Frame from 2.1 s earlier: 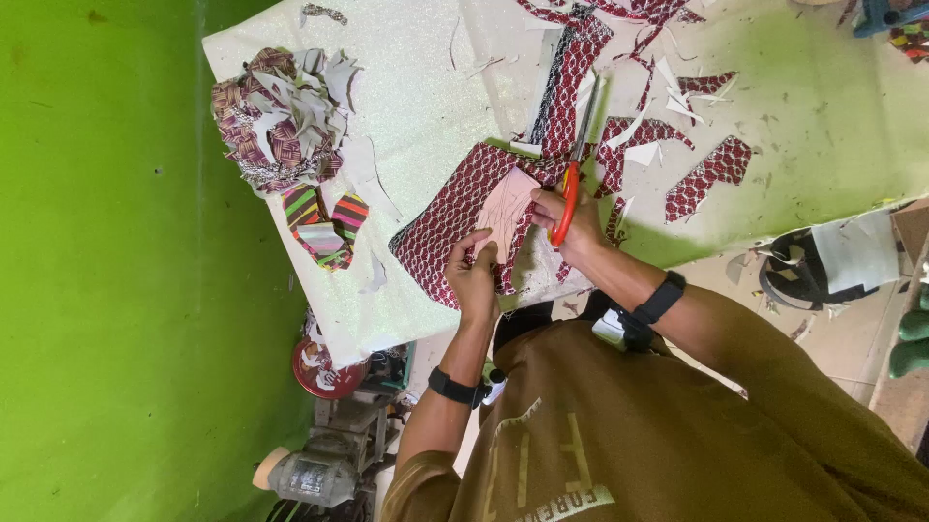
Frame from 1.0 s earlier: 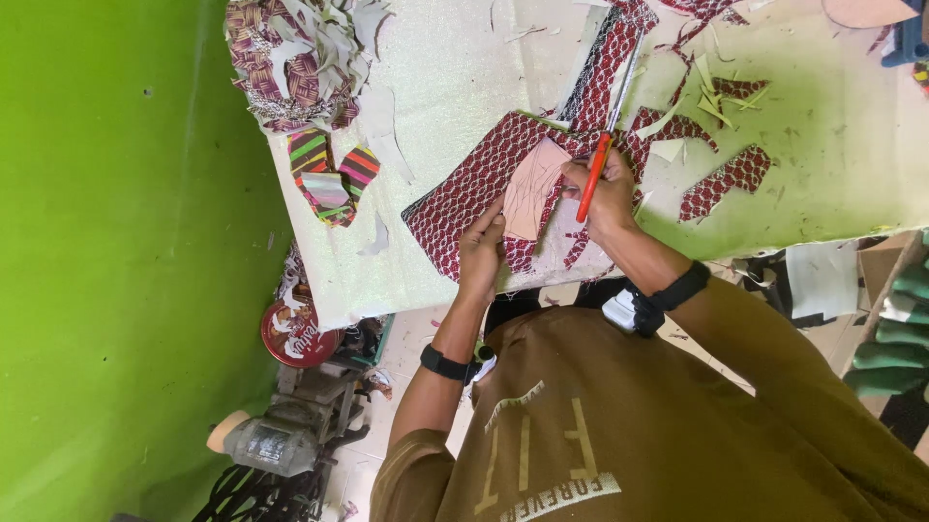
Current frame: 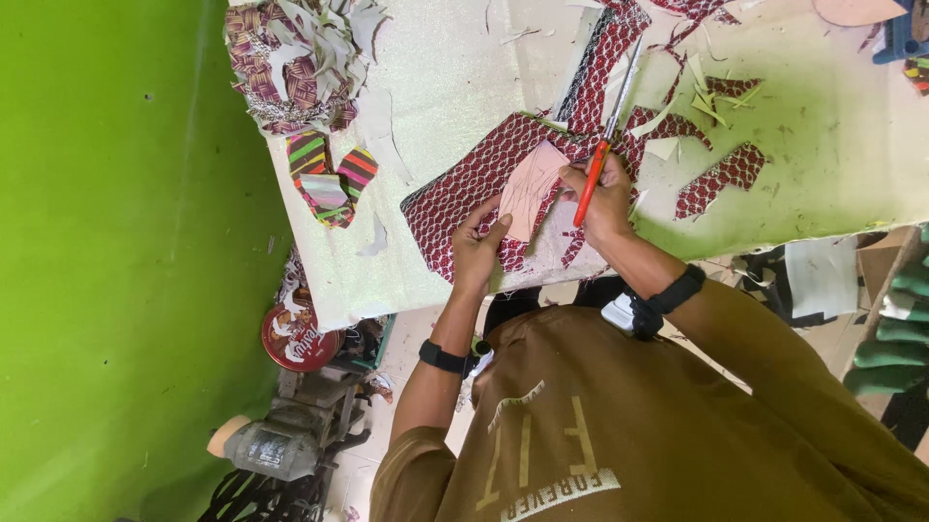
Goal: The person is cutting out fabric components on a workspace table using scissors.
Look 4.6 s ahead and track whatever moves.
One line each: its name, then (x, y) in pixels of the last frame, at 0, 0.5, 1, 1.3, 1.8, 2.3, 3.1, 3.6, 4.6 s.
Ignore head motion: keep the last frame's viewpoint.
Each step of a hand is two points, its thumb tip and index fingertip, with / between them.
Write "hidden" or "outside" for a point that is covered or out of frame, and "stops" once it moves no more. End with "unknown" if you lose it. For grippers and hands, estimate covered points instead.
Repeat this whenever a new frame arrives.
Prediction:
orange and yellow handled scissors: (604, 142) (601, 148) (599, 144) (604, 141) (604, 148) (606, 151) (598, 166) (624, 168) (632, 244)
pink curved pattern template: (528, 188) (529, 194) (530, 193) (532, 189) (535, 202) (540, 210) (530, 219) (507, 210) (536, 148)
maroon and white patterned fabric sheet: (478, 194) (478, 195) (486, 191) (490, 192) (492, 203) (496, 215) (493, 212) (492, 181) (600, 111)
left hand: (509, 220)/(504, 197) (511, 225)/(497, 203) (501, 236)/(466, 209) (551, 258)/(555, 255) (561, 238)/(558, 219) (566, 247)/(540, 232) (534, 209)/(529, 205) (515, 199)/(506, 196) (549, 141)/(555, 132)
right hand: (565, 169)/(583, 166) (565, 174)/(584, 171) (562, 169)/(580, 161) (567, 167)/(585, 161) (569, 179)/(584, 169) (576, 188)/(590, 171) (568, 200)/(583, 190) (596, 199)/(608, 200) (653, 265)/(601, 265)

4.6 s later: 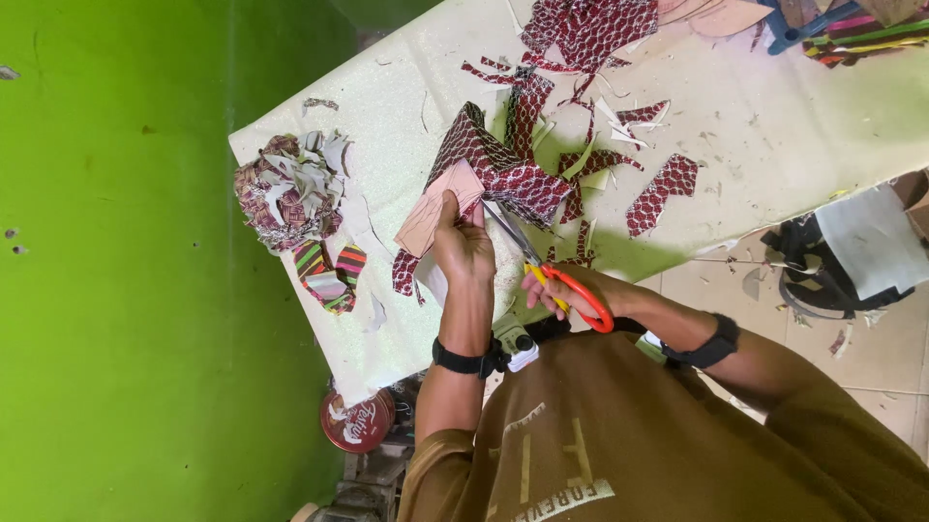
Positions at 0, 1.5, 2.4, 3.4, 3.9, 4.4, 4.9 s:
orange and yellow handled scissors: (537, 264) (534, 239) (539, 252) (524, 251) (521, 247) (536, 243) (544, 228)
pink curved pattern template: (438, 206) (477, 204) (464, 216) (449, 229) (447, 232) (453, 231) (471, 230)
maroon and white patterned fabric sheet: (480, 164) (494, 155) (486, 160) (457, 176) (450, 182) (456, 184) (469, 183)
left hand: (445, 198)/(451, 190) (480, 194)/(496, 195) (471, 205)/(471, 193) (457, 220)/(454, 213) (456, 223)/(451, 217) (461, 220)/(456, 216) (480, 218)/(473, 213)
right hand: (547, 278)/(526, 288) (528, 259)/(533, 267) (542, 273)/(551, 292) (526, 272)/(526, 279) (522, 266)/(528, 280) (552, 243)/(541, 277) (557, 230)/(547, 263)

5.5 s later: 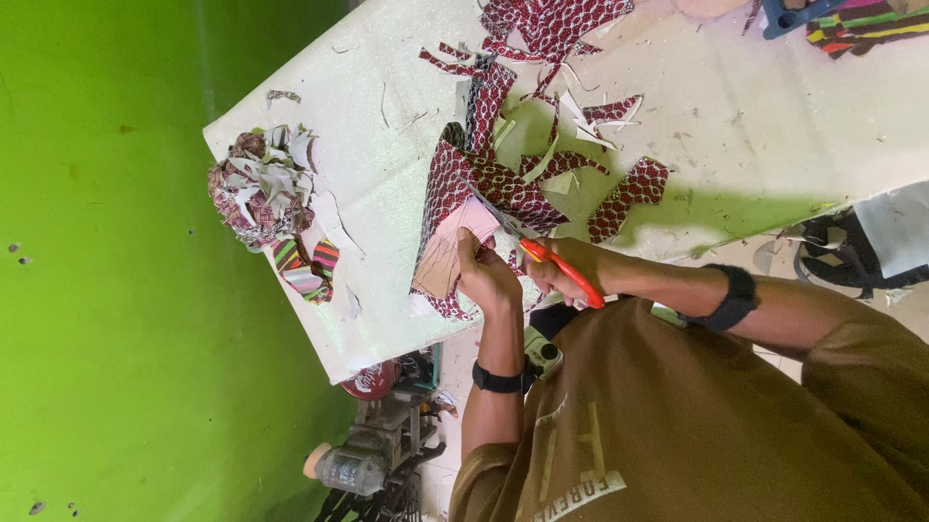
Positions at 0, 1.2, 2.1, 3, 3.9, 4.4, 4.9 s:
orange and yellow handled scissors: (528, 245) (538, 247) (539, 235) (585, 243) (654, 214) (535, 278) (478, 297)
pink curved pattern template: (453, 245) (457, 247) (466, 249) (433, 236) (381, 203) (328, 232) (312, 232)
maroon and white patterned fabric sheet: (466, 188) (463, 187) (466, 190) (458, 181) (456, 170) (402, 206) (386, 217)
left hand: (460, 234)/(465, 231) (464, 236)/(464, 228) (474, 238)/(472, 236) (445, 224)/(433, 219) (405, 208)/(396, 197) (351, 237)/(343, 220) (334, 244)/(328, 219)
right hand: (531, 268)/(540, 282) (567, 269)/(548, 279) (552, 253)/(547, 261) (603, 278)/(598, 272) (674, 245)/(651, 218) (576, 302)/(536, 299) (515, 317)/(485, 320)

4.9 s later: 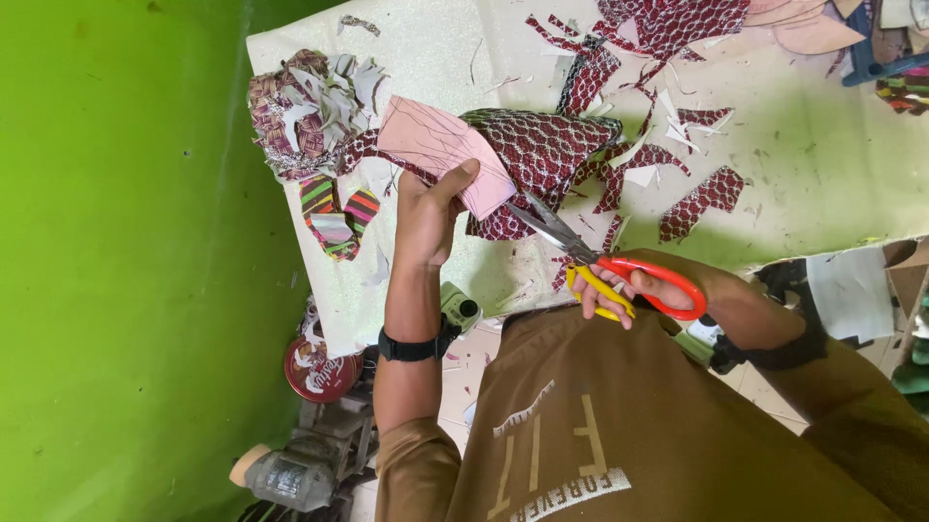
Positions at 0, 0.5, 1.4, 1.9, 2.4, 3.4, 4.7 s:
orange and yellow handled scissors: (588, 258) (565, 248) (556, 247) (560, 251) (554, 262) (555, 254) (548, 253)
pink curved pattern template: (449, 149) (435, 158) (445, 169) (445, 176) (449, 193) (467, 201) (467, 211)
maroon and white patterned fabric sheet: (530, 154) (510, 150) (519, 151) (515, 159) (497, 165) (502, 168) (499, 174)
left hand: (470, 166)/(466, 143) (456, 169)/(449, 147) (466, 173)/(456, 155) (464, 183)/(459, 165) (467, 197)/(459, 180) (485, 204)/(472, 186) (485, 216)/(474, 197)
right hand: (645, 274)/(573, 288) (613, 268)/(553, 277) (590, 264)/(552, 282) (594, 279)/(556, 283) (580, 288)/(549, 293) (574, 268)/(553, 293) (561, 274)/(571, 300)

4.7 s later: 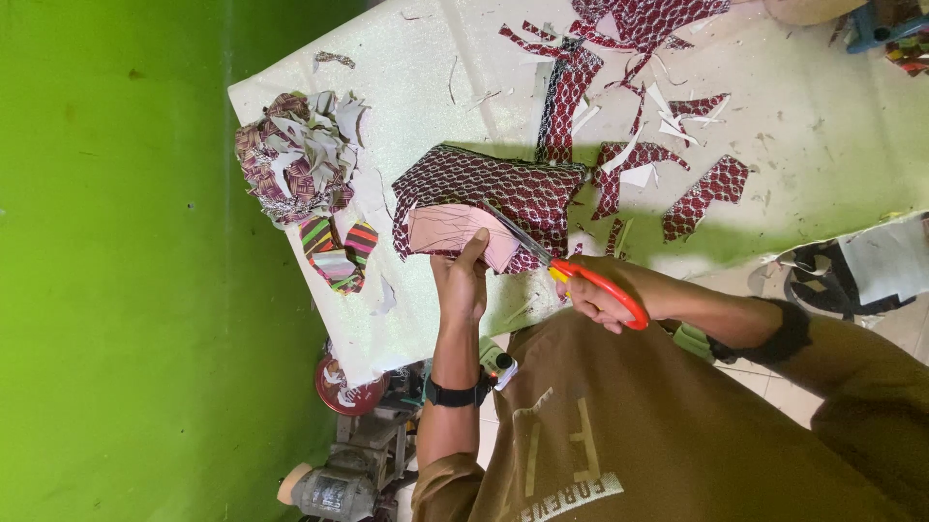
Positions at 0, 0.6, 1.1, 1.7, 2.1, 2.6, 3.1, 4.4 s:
orange and yellow handled scissors: (552, 264) (563, 268) (556, 263) (551, 258) (554, 260) (553, 258) (552, 256) (593, 215)
pink curved pattern template: (463, 232) (460, 233) (469, 237) (472, 235) (476, 237) (478, 238) (485, 241) (485, 232)
maroon and white patterned fabric sheet: (491, 190) (488, 193) (488, 198) (493, 201) (495, 202) (496, 203) stops
left hand: (483, 234)/(469, 216) (479, 238)/(471, 219) (489, 246)/(472, 222) (491, 244)/(472, 220) (496, 248)/(478, 219) (499, 250)/(484, 223) (506, 255)/(484, 220) (505, 244)/(473, 208)
right hand: (566, 285)/(581, 308) (592, 290)/(574, 303) (588, 284)/(562, 292) (572, 285)/(572, 292) (578, 304)/(575, 294) (578, 292)/(565, 290) (589, 291)/(562, 286) (604, 264)/(598, 249)

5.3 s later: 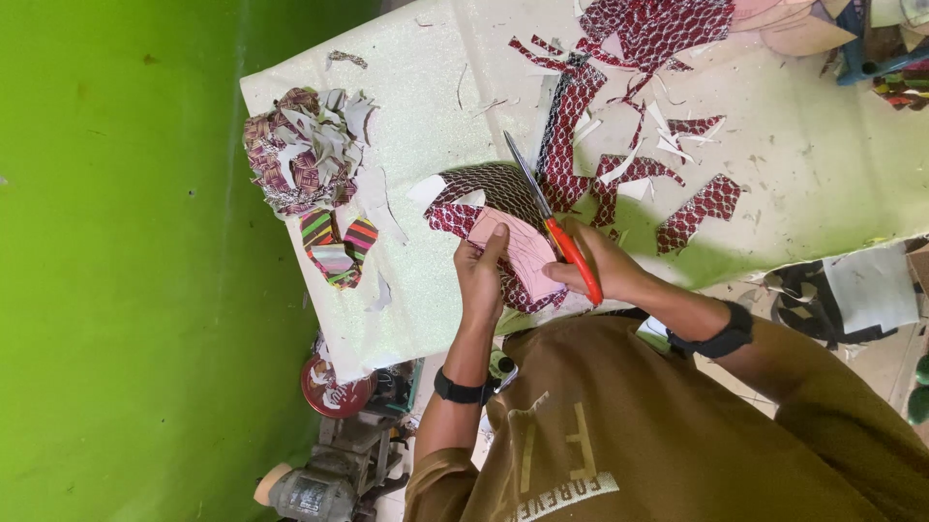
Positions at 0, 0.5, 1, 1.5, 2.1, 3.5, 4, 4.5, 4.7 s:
orange and yellow handled scissors: (552, 222) (578, 257) (595, 298) (592, 285) (582, 277) (572, 280) (601, 218) (587, 212) (594, 211)
pink curved pattern template: (520, 248) (485, 253) (499, 271) (526, 268) (527, 265) (525, 290) (531, 300) (541, 302) (543, 299)
maroon and white patterned fabric sheet: (501, 202) (504, 215) (557, 208) (568, 200) (566, 195) (547, 203) (535, 209) stops
left hand: (502, 228)/(511, 233) (465, 230)/(466, 233) (481, 243)/(485, 233) (507, 245)/(511, 237) (512, 240)/(509, 259) (517, 263)/(520, 262) (528, 273)/(527, 268) (559, 278)/(559, 266) (566, 276)/(566, 265)
right hand: (544, 270)/(549, 243) (600, 287)/(580, 277) (643, 348)/(592, 323) (617, 325)/(583, 310) (608, 325)/(580, 305) (596, 330)/(580, 304) (610, 266)/(583, 247) (585, 256)/(581, 231) (579, 260)/(584, 226)

